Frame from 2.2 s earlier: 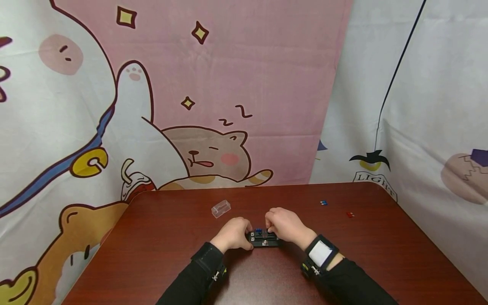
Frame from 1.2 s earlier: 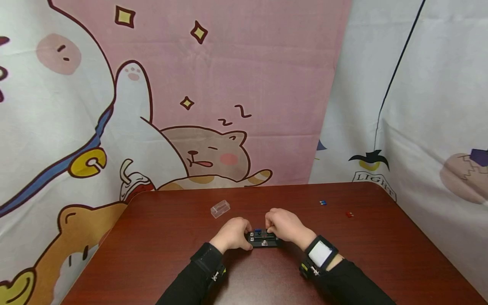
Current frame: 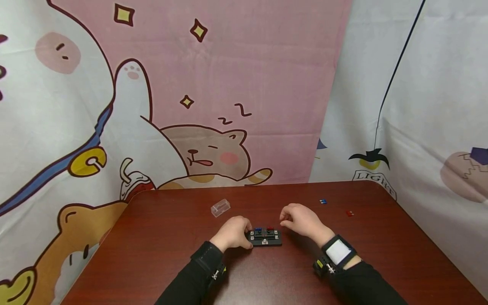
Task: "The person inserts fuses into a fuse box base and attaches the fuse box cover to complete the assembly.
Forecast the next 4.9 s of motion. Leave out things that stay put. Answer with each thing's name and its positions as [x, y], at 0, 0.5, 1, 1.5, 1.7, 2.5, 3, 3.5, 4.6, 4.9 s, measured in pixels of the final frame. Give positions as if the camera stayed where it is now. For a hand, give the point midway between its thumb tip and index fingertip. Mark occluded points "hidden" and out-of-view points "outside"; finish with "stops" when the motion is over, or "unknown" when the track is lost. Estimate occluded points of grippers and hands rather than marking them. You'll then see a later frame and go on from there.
right hand: [281, 224] [295, 222] [316, 217] [336, 213] [342, 213] [354, 216] stops

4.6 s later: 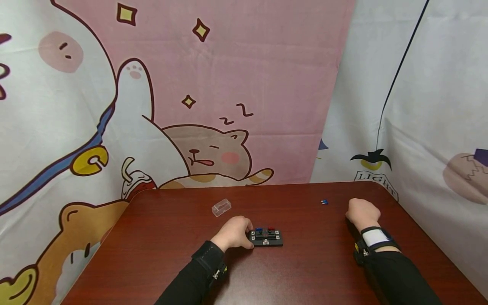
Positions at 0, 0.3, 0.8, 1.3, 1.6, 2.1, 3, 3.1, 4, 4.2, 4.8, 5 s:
right hand: [354, 216] [353, 216] [354, 213] [342, 213] [333, 213] [315, 215] [287, 218] [284, 219] [265, 225] [262, 228] [257, 233] [257, 233]

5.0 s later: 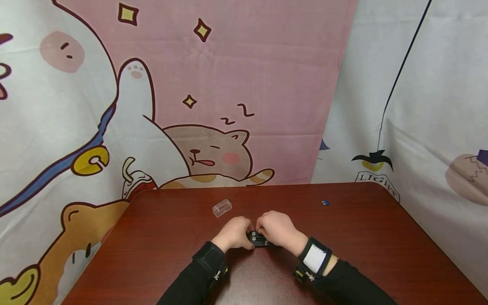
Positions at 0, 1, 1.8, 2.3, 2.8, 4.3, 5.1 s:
right hand: [258, 234] [257, 235] [258, 234] [258, 233] [257, 232] [302, 214] [325, 204]

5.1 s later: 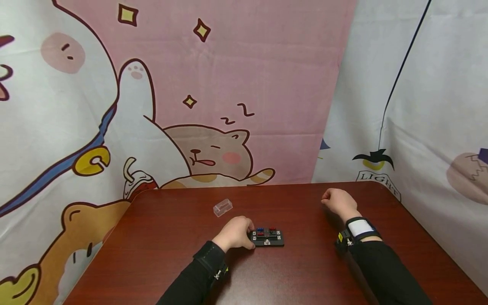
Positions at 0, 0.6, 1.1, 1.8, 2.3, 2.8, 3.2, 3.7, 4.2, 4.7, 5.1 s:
blue blade fuse: [326, 202] [326, 202] [326, 201] [325, 202] [324, 202] [325, 202] [324, 202] [310, 201] [296, 205] [284, 213] [278, 222]
right hand: [325, 204] [334, 205] [333, 207] [331, 207] [331, 205] [331, 208] [330, 205] [314, 204] [300, 207] [287, 216] [281, 224]

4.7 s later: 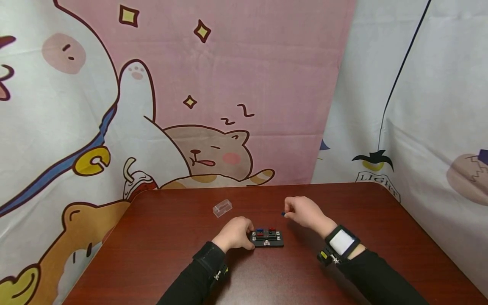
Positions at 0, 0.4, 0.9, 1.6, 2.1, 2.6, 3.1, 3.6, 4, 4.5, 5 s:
blue blade fuse: [284, 213] [277, 222] [273, 229] [271, 232] stops
right hand: [287, 217] [281, 225] [276, 231] [273, 234] [273, 234] [272, 234] stops

